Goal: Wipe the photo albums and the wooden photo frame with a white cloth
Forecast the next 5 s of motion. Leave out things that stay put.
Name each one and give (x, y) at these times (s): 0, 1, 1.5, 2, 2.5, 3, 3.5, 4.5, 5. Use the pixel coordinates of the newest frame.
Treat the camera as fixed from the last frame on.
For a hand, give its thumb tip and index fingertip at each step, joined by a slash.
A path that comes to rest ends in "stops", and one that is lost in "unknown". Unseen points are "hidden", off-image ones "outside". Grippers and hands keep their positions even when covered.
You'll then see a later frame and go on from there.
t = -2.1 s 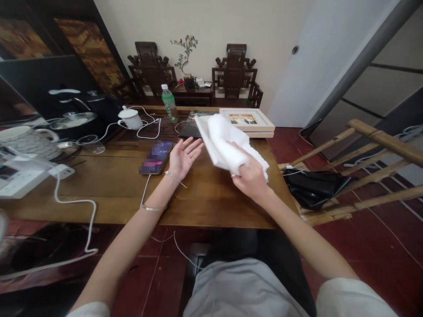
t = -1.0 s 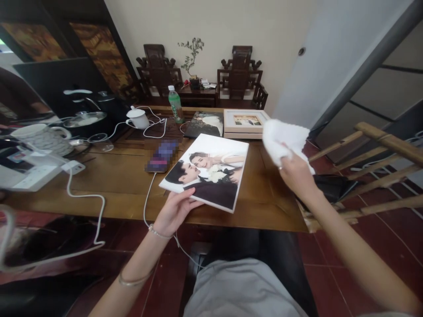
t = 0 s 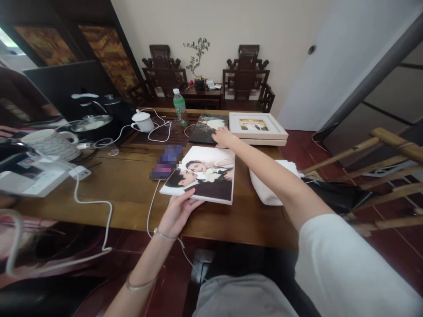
white cloth: (271, 187) (271, 187) (271, 187) (271, 187) (271, 187) (271, 187) (271, 187) (287, 175) (282, 171)
white wedding photo album with couple portrait: (202, 174) (184, 160) (192, 139) (207, 133) stops
black photo album with white gown picture: (209, 129) (203, 118) (207, 100) (235, 79) (247, 92) (245, 107) (240, 121) hidden hidden
left hand: (197, 189)/(194, 176) (174, 177)/(171, 163) (189, 149)/(187, 142) (204, 139)/(202, 135) (206, 148)/(205, 144) (206, 147)/(208, 146) (255, 149)/(246, 134) unknown
right hand: (217, 146)/(215, 137) (222, 124)/(213, 123) (226, 110)/(221, 106) (254, 100)/(250, 93) (271, 115)/(265, 104) (273, 128)/(265, 117) (264, 146)/(252, 140) (287, 193)/(274, 183) (300, 196)/(287, 195)

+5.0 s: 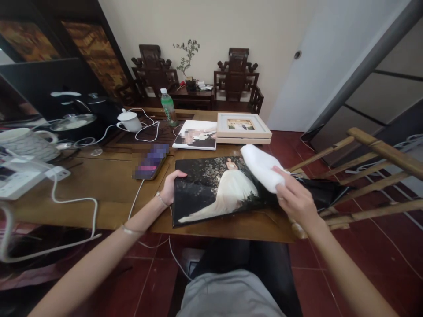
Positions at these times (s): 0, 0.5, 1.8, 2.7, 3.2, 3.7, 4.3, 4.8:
white cloth: (263, 167) (259, 169) (255, 187) (255, 179) (250, 151) (257, 177) (248, 150) (250, 188)
right hand: (279, 190)/(268, 190) (259, 189)/(245, 180) (264, 210)/(245, 209) (264, 198)/(248, 195) (254, 164)/(242, 161) (263, 197)/(247, 195) (249, 161)/(238, 157) (256, 211)/(238, 210)

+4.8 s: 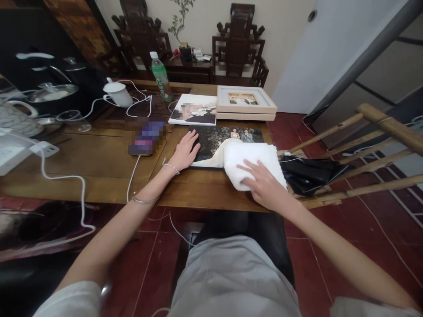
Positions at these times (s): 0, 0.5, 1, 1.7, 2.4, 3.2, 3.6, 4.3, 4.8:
white cloth: (252, 164) (242, 128) (238, 164) (238, 132) (233, 129) (226, 145) (224, 130) (225, 137) (213, 156)
left hand: (200, 144)/(201, 135) (199, 146)/(201, 136) (200, 146)/(201, 136) (199, 145)/(201, 136) (197, 145)/(201, 136) (197, 145)/(201, 135) (196, 144)/(200, 134) (197, 144)/(200, 134) (184, 128)/(194, 123)
right hand: (257, 187)/(239, 186) (239, 140)/(227, 136) (242, 186)/(222, 183) (239, 147)/(225, 146) (230, 141)/(217, 138) (225, 162)/(208, 158) (221, 143)/(208, 141) (223, 151)/(209, 147) (216, 174)/(201, 178)

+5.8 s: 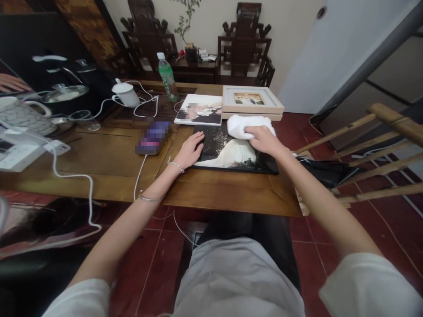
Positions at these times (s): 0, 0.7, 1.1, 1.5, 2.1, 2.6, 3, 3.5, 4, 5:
white cloth: (249, 127) (265, 145) (259, 125) (269, 163) (257, 126) (266, 158) (256, 139) (256, 138) (251, 145) (247, 157)
right hand: (253, 141)/(245, 141) (274, 164)/(260, 162) (268, 139)/(260, 138) (281, 186)/(266, 187) (269, 139)/(264, 139) (272, 180)/(257, 178) (265, 156)/(254, 156) (262, 155)/(250, 154) (258, 162)/(244, 161) (251, 178)/(234, 174)

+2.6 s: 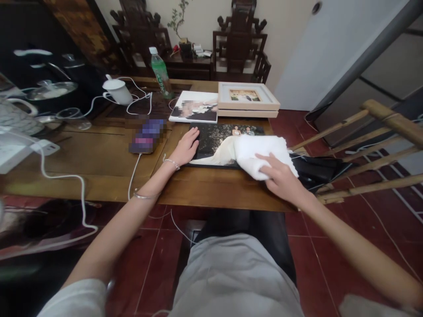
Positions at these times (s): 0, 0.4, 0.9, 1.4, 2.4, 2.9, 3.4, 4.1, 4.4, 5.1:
white cloth: (262, 155) (252, 136) (252, 135) (247, 142) (243, 154) (238, 122) (236, 158) (236, 132) (233, 166) (225, 122)
right hand: (268, 176)/(253, 175) (261, 153)/(250, 153) (258, 152)/(246, 151) (254, 159)/(240, 158) (248, 175)/(230, 172) (245, 133)/(236, 134) (240, 180)/(222, 177) (238, 147)/(224, 147) (238, 190)/(219, 188) (225, 135)/(211, 133)

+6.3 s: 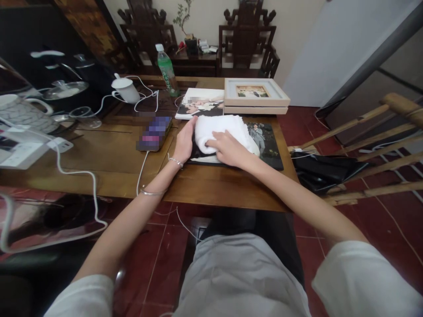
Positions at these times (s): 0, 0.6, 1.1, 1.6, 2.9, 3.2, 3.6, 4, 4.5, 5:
white cloth: (223, 133) (239, 132) (208, 118) (263, 123) (269, 126) (280, 162) (271, 144) (260, 118) (273, 163) (258, 132)
left hand: (189, 122)/(198, 116) (205, 137)/(209, 129) stops
right hand: (220, 149)/(206, 148) (241, 147)/(227, 146) (208, 122)/(200, 123) (269, 140)/(261, 140) (280, 145)/(281, 144) (290, 190)/(278, 192) (286, 164)/(281, 166) (272, 127)/(273, 125) (285, 187)/(271, 190) (268, 148)/(261, 149)

